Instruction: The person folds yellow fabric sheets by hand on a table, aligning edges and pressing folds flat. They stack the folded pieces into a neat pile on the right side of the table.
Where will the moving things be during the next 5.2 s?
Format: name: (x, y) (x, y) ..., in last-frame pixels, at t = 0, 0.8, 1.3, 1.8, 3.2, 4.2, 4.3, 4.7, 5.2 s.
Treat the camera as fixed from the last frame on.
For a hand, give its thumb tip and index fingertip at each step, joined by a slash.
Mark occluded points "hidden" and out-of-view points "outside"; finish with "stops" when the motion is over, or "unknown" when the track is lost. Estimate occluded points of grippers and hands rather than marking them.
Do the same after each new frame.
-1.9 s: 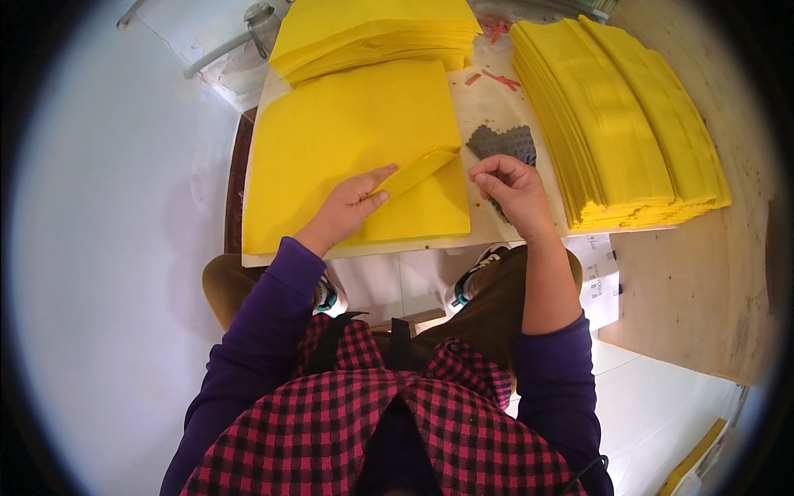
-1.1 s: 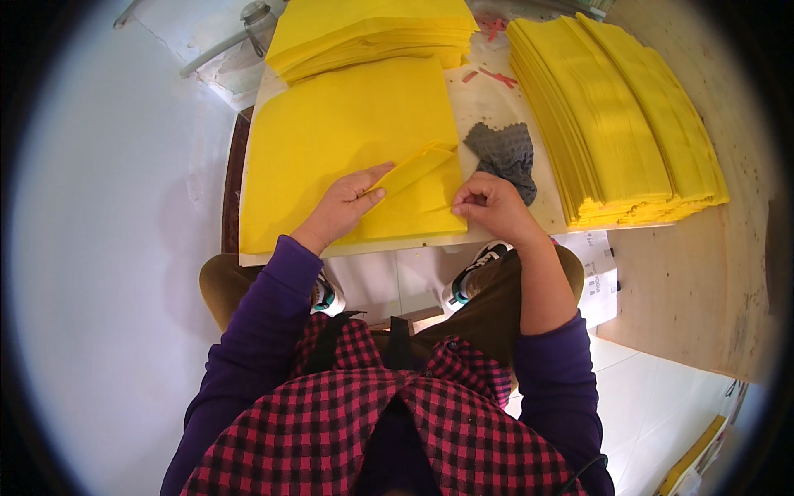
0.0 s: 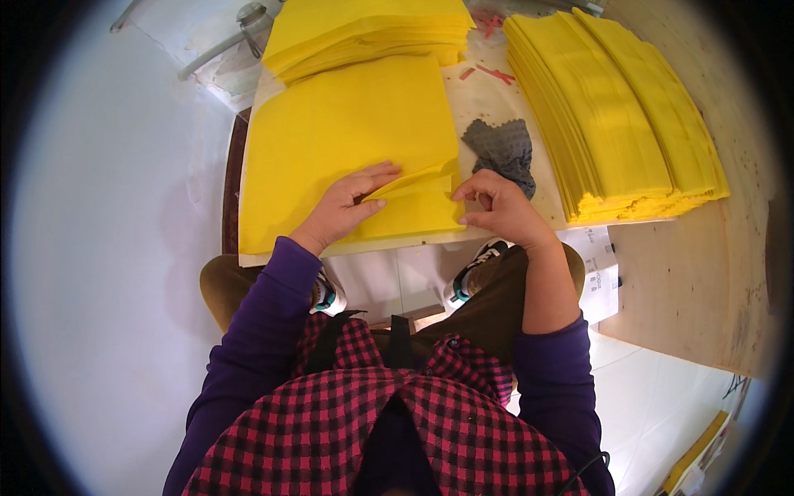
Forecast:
bunch of yellow fabric sheets: (350, 134) (351, 134) (352, 133) (349, 133) (343, 138) (337, 143) (337, 142) (337, 141) (326, 145)
left hand: (383, 203)/(396, 178) (391, 220)/(403, 177) (385, 204)/(399, 175) (383, 196)/(388, 165) (387, 216)/(402, 171) (382, 218)/(391, 181) (355, 219)/(365, 183) (254, 231)/(253, 202) (262, 213)/(251, 187)
right hand: (464, 216)/(463, 202) (454, 194)/(459, 189) (464, 176)/(465, 169) (463, 208)/(466, 196) (437, 189)/(461, 125) (444, 192)/(433, 179) (447, 188)/(437, 177) (455, 183)/(442, 172) (462, 177)/(450, 167)

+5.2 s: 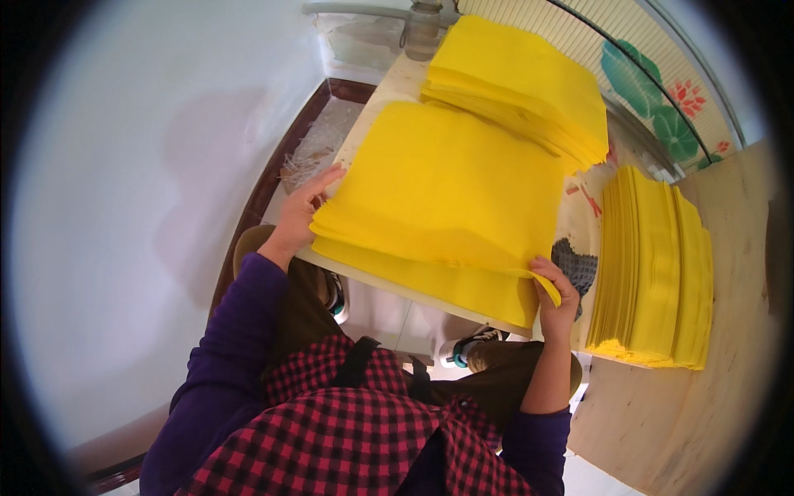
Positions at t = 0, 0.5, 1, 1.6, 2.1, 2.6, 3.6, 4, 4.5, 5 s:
left hand: (341, 210)/(343, 177) (349, 214)/(354, 182) (339, 213)/(349, 200) (339, 201)/(341, 204) (341, 194)/(334, 206) (340, 197)/(329, 205) (342, 198)/(331, 202) (343, 198)/(333, 200) stops
right hand: (536, 281)/(534, 269) (533, 283)/(537, 270) (538, 280)/(541, 272) (544, 269)/(543, 265) (546, 265)/(546, 258) (540, 258)/(554, 250) (538, 259)/(553, 247) (548, 261)/(559, 251) (409, 246)/(437, 202) (440, 247)/(479, 213)

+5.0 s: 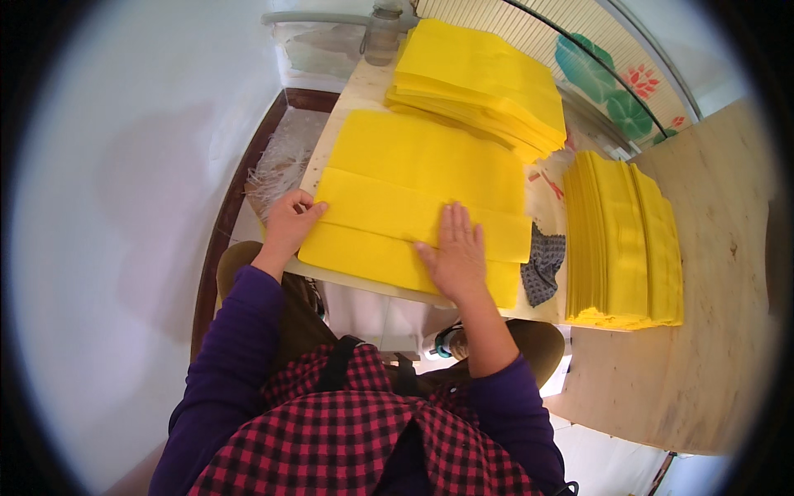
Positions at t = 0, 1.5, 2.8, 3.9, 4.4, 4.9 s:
left hand: (323, 207)/(313, 210) (496, 260)/(491, 224) (376, 218)/(350, 179) (345, 215)/(331, 181) (308, 220)/(326, 221) (303, 192)/(316, 190)
right hand: (417, 243)/(450, 207) (470, 243)/(495, 215) (446, 245)/(478, 216) (486, 263)/(513, 240) (529, 269)/(511, 270) (521, 252)/(515, 259)

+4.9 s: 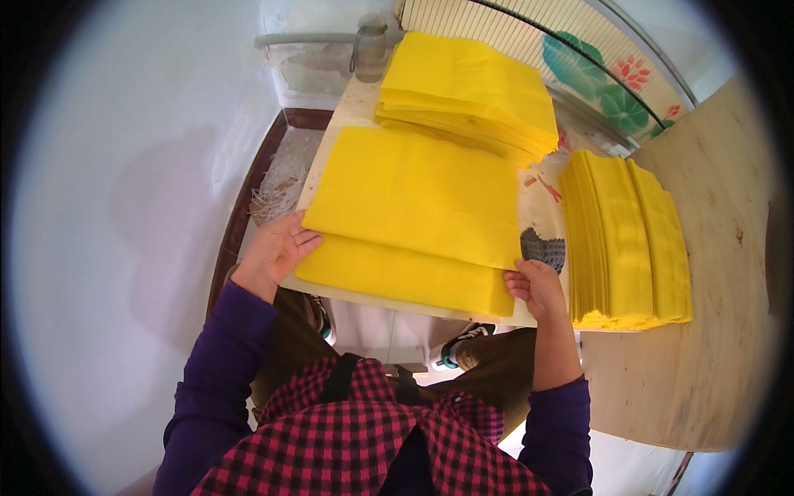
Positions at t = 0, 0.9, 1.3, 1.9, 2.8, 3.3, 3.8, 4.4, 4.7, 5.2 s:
bunch of yellow fabric sheets: (418, 192) (417, 201) (416, 200) (416, 217) (413, 220) (416, 221) (413, 217) stops
left hand: (299, 212)/(312, 209) (344, 150)/(348, 149) (337, 152)/(337, 152) (327, 187)/(330, 180) (329, 192)/(333, 184) (329, 191)/(332, 184) (328, 191)/(332, 185) (322, 192)/(332, 186) (310, 172)/(330, 163) (427, 210)/(415, 176)
right hand: (519, 259)/(514, 266) (516, 196)/(518, 197) (519, 197)/(519, 194) (519, 225)/(519, 221) (519, 229)/(518, 228) (531, 230)/(522, 226) (401, 199)/(422, 167) (472, 221)/(504, 201) stops

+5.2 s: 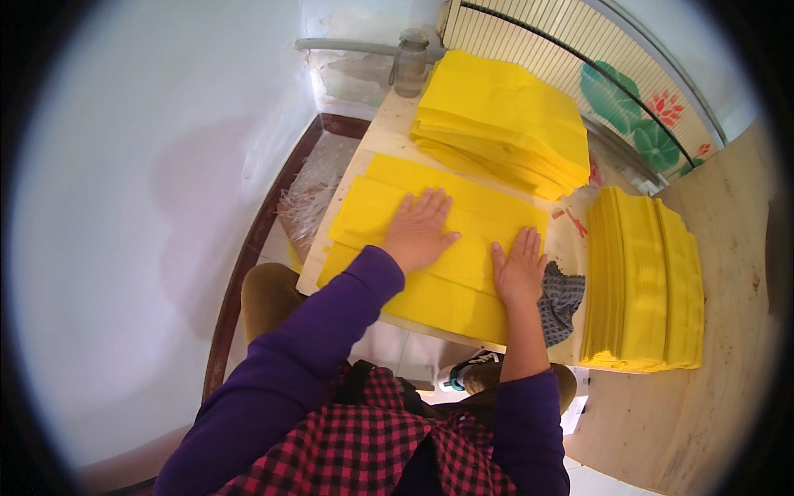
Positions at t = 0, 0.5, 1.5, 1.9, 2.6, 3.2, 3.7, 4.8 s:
bunch of yellow fabric sheets: (437, 238) (437, 237) (438, 239) (442, 241) (455, 242) (486, 322) (567, 298) (623, 282)
left hand: (453, 234)/(444, 198) (426, 221)/(414, 183) (369, 203)/(346, 178) (331, 199)/(312, 180) (409, 300)/(427, 307) (427, 279)/(453, 273) (556, 256)/(565, 243) (631, 218)/(628, 211)
right hand: (495, 245)/(528, 229) (443, 233)/(483, 210) (499, 248)/(530, 235) (514, 240)/(522, 229) (527, 248)/(535, 244) (563, 360)/(565, 351) (611, 385)/(612, 378) (658, 349)/(660, 346)

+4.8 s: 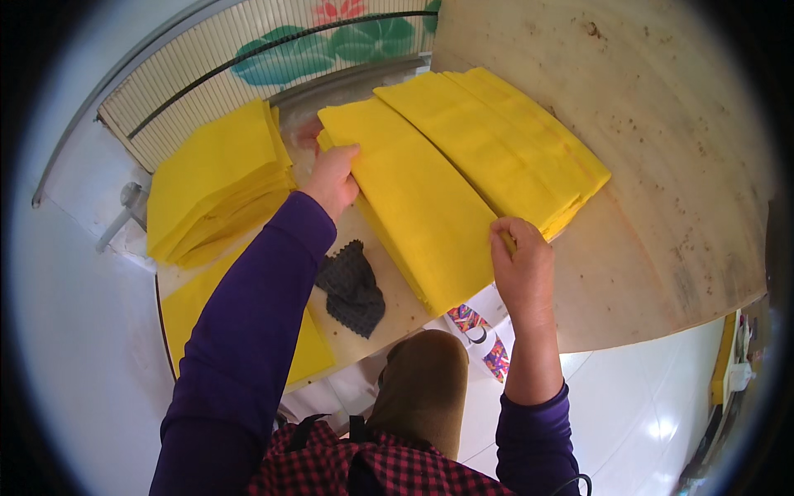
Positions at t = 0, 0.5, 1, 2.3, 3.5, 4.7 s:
bunch of yellow fabric sheets: (416, 198) (420, 200) (417, 199) (418, 199) (408, 185) (408, 185)
dark grey patterned cloth: (352, 288) (352, 288) (352, 288) (352, 288) (346, 270) (311, 263)
left hand: (357, 142)/(360, 135) (349, 133)/(348, 123) (324, 135)/(334, 133) (325, 135)/(351, 134) (159, 410)/(166, 384) (184, 389)/(188, 386)
right hand: (499, 233)/(500, 226) (508, 288)/(529, 249) (476, 301)/(521, 246) (485, 292)/(522, 241) (364, 288)/(360, 274) (315, 314)/(315, 312)

